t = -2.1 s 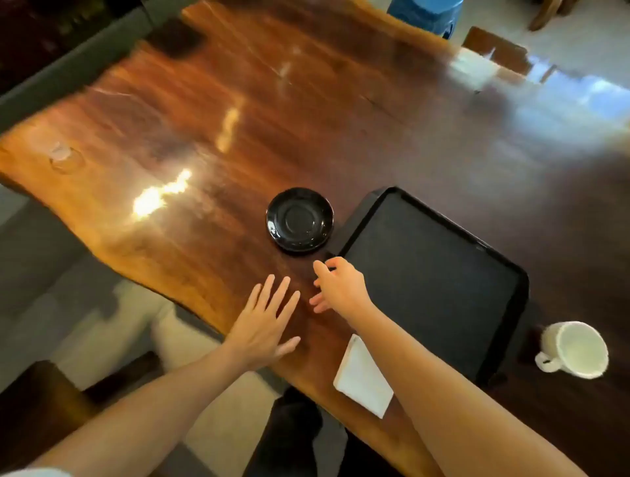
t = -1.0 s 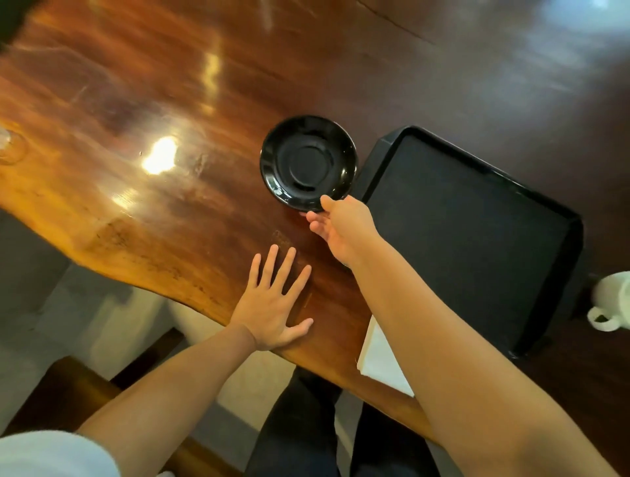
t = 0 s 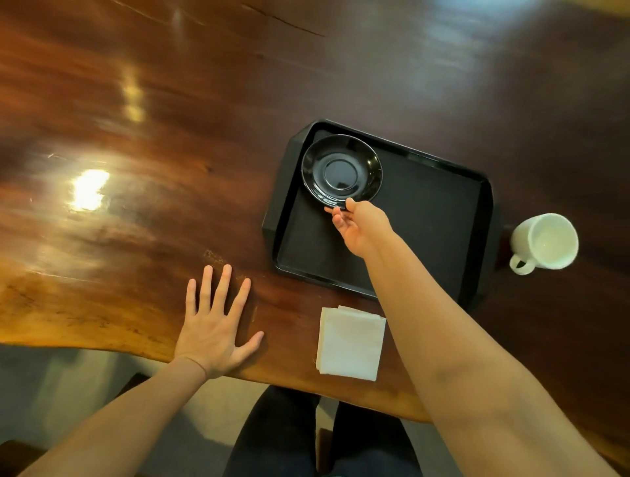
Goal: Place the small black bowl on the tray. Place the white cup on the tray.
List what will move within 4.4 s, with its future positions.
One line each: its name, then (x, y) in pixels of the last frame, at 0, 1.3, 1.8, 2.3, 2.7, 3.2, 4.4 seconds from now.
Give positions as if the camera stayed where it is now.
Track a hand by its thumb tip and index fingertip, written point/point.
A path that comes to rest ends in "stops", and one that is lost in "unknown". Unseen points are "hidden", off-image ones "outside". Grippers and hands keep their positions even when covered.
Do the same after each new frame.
white cup: (546, 242) (546, 242) (545, 238) (547, 237) (531, 206) (465, 192) (459, 201)
right hand: (345, 208)/(345, 208) (510, 256)/(510, 269) (533, 253)/(515, 258) (543, 251)/(534, 254) (520, 225)/(515, 227) (460, 212)/(456, 218) (414, 267)/(411, 266)

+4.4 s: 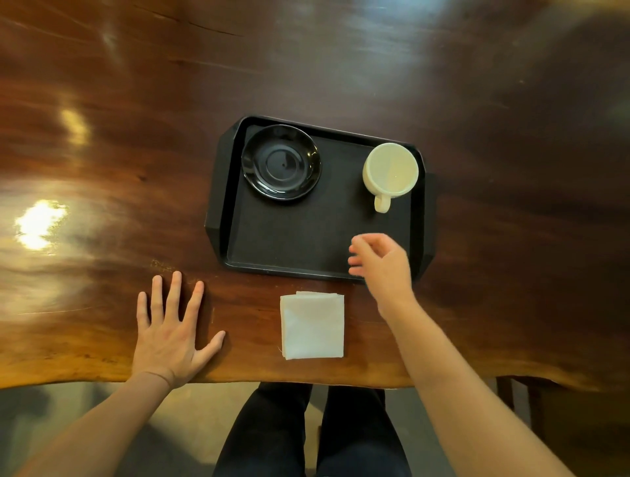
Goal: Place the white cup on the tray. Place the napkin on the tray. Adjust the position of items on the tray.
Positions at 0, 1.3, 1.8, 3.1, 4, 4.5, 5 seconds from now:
white cup: (390, 171) (390, 171) (390, 171) (390, 171) (392, 170) (407, 155) (407, 154)
folded white napkin: (312, 325) (309, 328) (316, 319) (323, 240) stops
left hand: (227, 328)/(200, 288) (227, 329)/(199, 287) (242, 327)/(202, 286) (301, 360)/(291, 307) stops
right hand: (356, 239)/(355, 239) (311, 329)/(321, 281) (324, 319)/(320, 292) (341, 246)/(343, 248) (379, 199)/(380, 205) (393, 183)/(394, 189) (397, 186)/(406, 196)

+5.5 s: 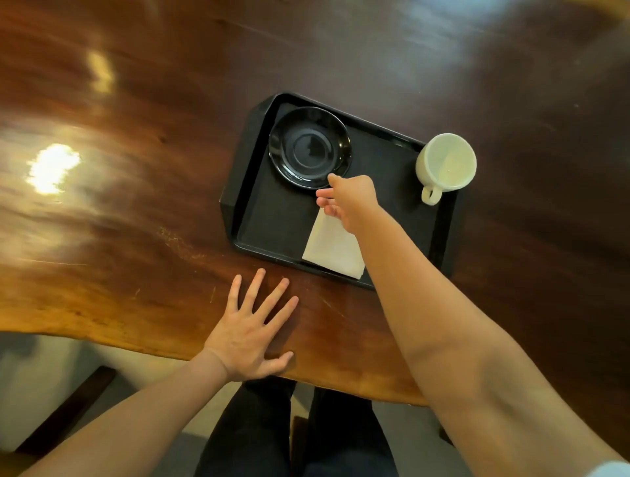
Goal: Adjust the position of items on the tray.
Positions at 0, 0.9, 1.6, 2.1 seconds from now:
folded white napkin: (335, 243) (336, 242) (362, 214) (355, 224)
right hand: (333, 182)/(331, 188) (353, 237)/(360, 211) (379, 227)/(385, 219) (377, 242)/(386, 219)

